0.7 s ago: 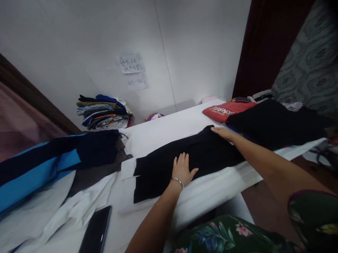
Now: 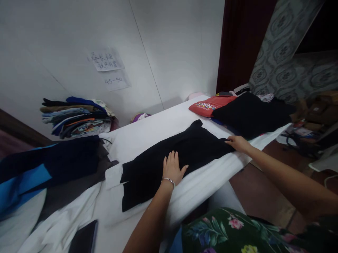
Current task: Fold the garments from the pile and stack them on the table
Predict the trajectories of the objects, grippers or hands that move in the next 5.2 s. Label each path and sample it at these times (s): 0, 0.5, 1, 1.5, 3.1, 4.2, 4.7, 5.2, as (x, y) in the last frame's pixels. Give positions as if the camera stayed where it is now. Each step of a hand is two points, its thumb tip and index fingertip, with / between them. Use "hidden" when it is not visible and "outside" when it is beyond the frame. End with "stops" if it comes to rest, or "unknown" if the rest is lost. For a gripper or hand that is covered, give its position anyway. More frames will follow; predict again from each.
white and black printed sweatshirt: (173, 159) (173, 158) (173, 158) (173, 158) (183, 157) (205, 148) (205, 139) (202, 144)
left hand: (186, 165)/(177, 152) (186, 165)/(177, 153) (186, 166)/(177, 153) (179, 170)/(173, 159) (118, 177)/(121, 180) (206, 124)/(207, 129) (206, 146)/(197, 135) (205, 141)/(201, 140)
right hand: (225, 141)/(226, 143) (205, 144)/(203, 138) (191, 133)/(192, 127) (198, 140)/(198, 135) unknown

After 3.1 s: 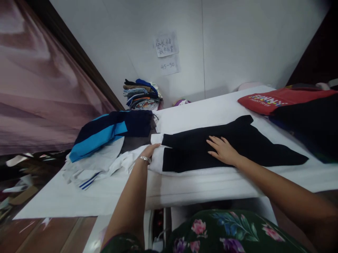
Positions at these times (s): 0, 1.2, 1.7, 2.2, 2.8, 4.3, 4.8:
white and black printed sweatshirt: (219, 148) (255, 145) (257, 136) (250, 141) (245, 141) stops
left hand: (161, 144)/(162, 147) (263, 120)/(261, 126) (252, 145)/(243, 130) (252, 139)/(245, 138) (232, 135)/(230, 131) stops

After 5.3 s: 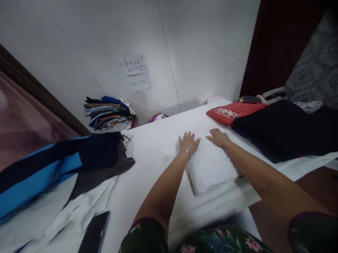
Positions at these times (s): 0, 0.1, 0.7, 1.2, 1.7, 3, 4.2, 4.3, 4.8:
white and black printed sweatshirt: (212, 160) (212, 160) (214, 160) (204, 154) (192, 152) (195, 154) (193, 155) (192, 155) (196, 141)
left hand: (199, 141)/(195, 138) (197, 142)/(193, 139) (186, 150)/(182, 150) (185, 145)/(178, 142) unknown
right hand: (207, 137)/(209, 132) (208, 135)/(209, 132) (222, 141)/(224, 135) (218, 138)/(220, 131) (205, 143)/(208, 135) (217, 153)/(218, 144) (227, 161)/(212, 151) (227, 159)/(212, 151) (228, 115)/(226, 106)

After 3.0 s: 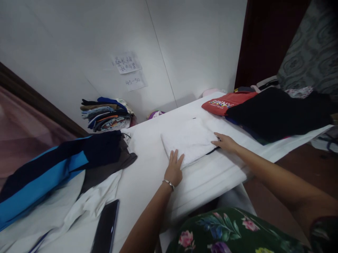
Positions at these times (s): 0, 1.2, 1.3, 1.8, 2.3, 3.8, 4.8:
white and black printed sweatshirt: (190, 141) (190, 142) (189, 143) (192, 123) (200, 150) stops
left hand: (177, 170)/(184, 154) (168, 159)/(174, 147) (170, 155)/(174, 144) (167, 136)/(165, 127) unknown
right hand: (212, 141)/(213, 133) (222, 147)/(208, 139) (221, 145)/(207, 139) (218, 104)/(216, 96) (206, 118)/(207, 117) (217, 143)/(216, 138) (218, 146)/(218, 138)

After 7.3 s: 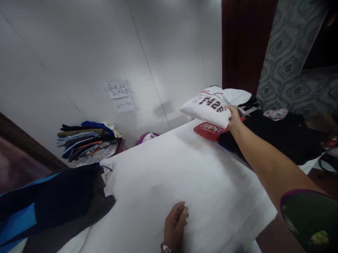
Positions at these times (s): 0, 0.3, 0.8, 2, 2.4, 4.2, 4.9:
white and black printed sweatshirt: hidden hidden (216, 123) (212, 133) stops
navy and light blue jacket: (42, 202) (42, 202) (42, 202) (42, 202) (42, 202) (157, 187) (174, 188)
left hand: (188, 209)/(186, 205) (187, 208)/(186, 208) (186, 209)/(187, 209) (193, 209)/(191, 208) (140, 202)/(141, 202) (202, 205)/(202, 196) (146, 211)/(149, 209)

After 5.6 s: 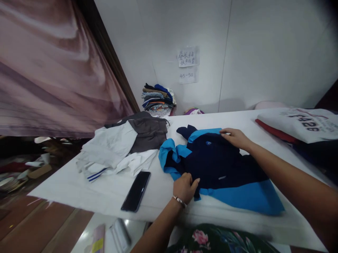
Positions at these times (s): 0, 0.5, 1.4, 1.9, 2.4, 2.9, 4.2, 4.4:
navy and light blue jacket: (219, 167) (212, 170) (231, 155) (235, 66) (243, 98) (247, 118) (234, 156) (236, 158)
left hand: (197, 179)/(192, 185) (195, 195)/(194, 198) (206, 152)/(203, 150) (186, 18)/outside unknown
right hand: (222, 134)/(218, 133) (198, 139)/(195, 138) (252, 143)/(241, 126) outside unknown

